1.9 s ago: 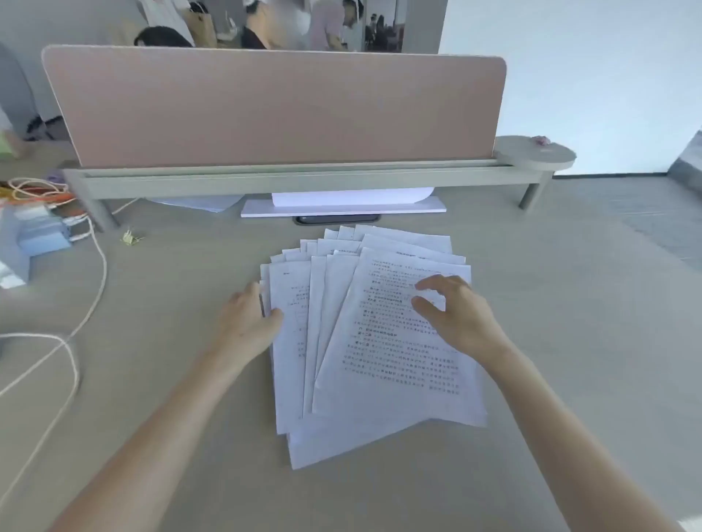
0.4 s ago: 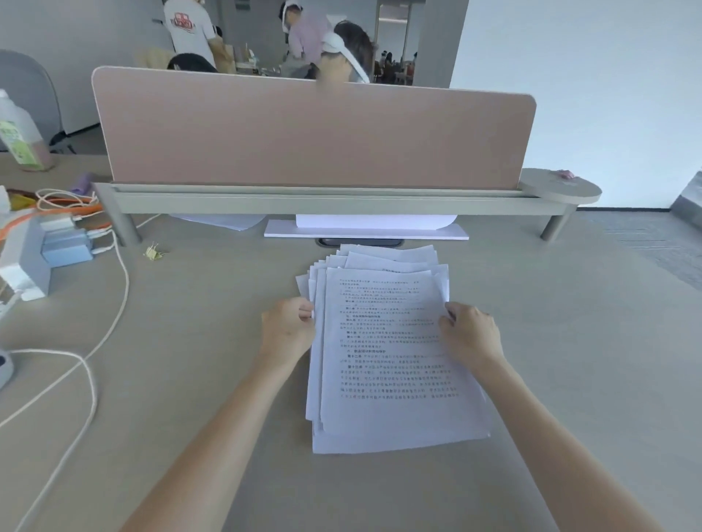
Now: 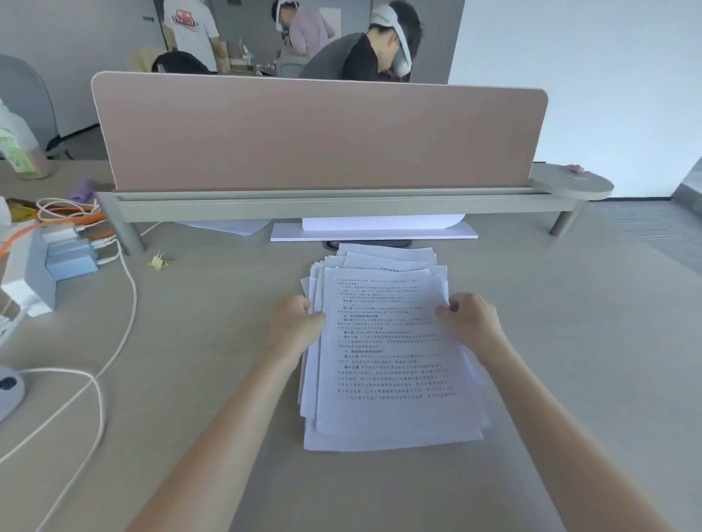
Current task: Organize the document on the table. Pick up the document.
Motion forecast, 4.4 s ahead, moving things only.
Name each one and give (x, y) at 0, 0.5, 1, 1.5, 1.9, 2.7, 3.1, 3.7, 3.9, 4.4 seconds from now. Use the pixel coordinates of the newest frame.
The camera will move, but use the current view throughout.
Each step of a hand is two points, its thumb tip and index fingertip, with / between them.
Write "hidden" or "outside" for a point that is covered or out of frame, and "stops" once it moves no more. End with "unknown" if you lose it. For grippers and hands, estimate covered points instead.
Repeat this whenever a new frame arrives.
stack of printed white papers: (387, 349) (384, 342) (382, 349) (379, 254) (395, 209) (391, 258) (393, 257) (389, 253) (392, 259) (390, 266)
left hand: (317, 317)/(314, 308) (338, 305)/(324, 309) (340, 323)/(339, 301) (324, 256)/(321, 235) (326, 239)/(322, 215) (340, 231)/(334, 214) (342, 220)/(340, 209) (342, 235)/(341, 224) (328, 231)/(337, 223) (323, 235)/(344, 220)
right hand: (448, 311)/(461, 314) (448, 312)/(452, 320) (430, 317)/(423, 311) (442, 258)/(441, 254) (480, 241)/(467, 211) (470, 182)/(477, 176) (469, 179)/(477, 171) (459, 234)/(438, 224) (479, 186)/(478, 180) (468, 157)/(465, 150)

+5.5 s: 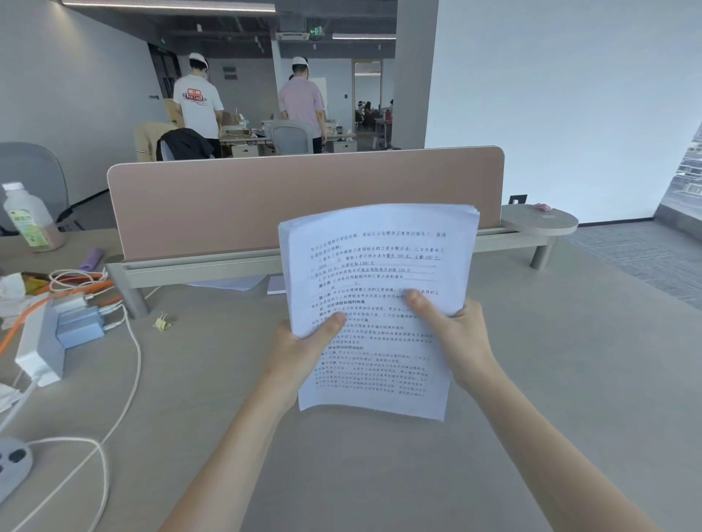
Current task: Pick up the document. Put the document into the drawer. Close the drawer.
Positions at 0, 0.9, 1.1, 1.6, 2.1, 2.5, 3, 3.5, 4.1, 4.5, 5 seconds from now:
stack of printed white papers: (376, 310) (429, 337) (536, 370) outside outside outside outside outside outside outside outside
left hand: (343, 314)/(344, 305) (399, 330)/(390, 329) (473, 338)/(465, 337) outside outside outside outside outside outside outside outside
right hand: (407, 296)/(406, 290) (484, 328)/(480, 334) (598, 368)/(592, 381) outside outside outside outside outside outside outside unknown

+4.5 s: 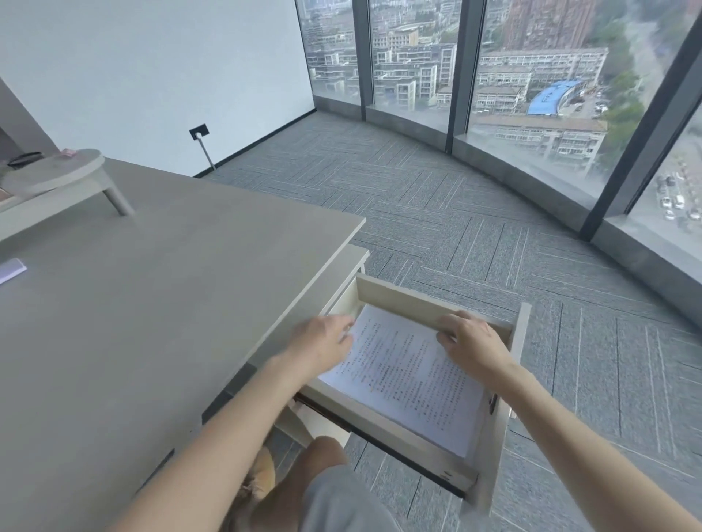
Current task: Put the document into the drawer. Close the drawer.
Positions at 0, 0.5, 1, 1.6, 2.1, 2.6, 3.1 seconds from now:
light grey desk drawer: (404, 378) (407, 379) (385, 371) (356, 360) (341, 350) (328, 338) (319, 329)
left hand: (350, 334)/(351, 323) (316, 315)/(314, 262) (311, 311)/(312, 260) (303, 311)/(314, 259) (299, 311)/(313, 260) stops
right hand: (442, 333)/(439, 327) (512, 382)/(521, 342) (470, 409)/(490, 339) (422, 385)/(443, 322) (382, 364)/(407, 309) (344, 345)/(371, 296) (324, 334)/(352, 291)

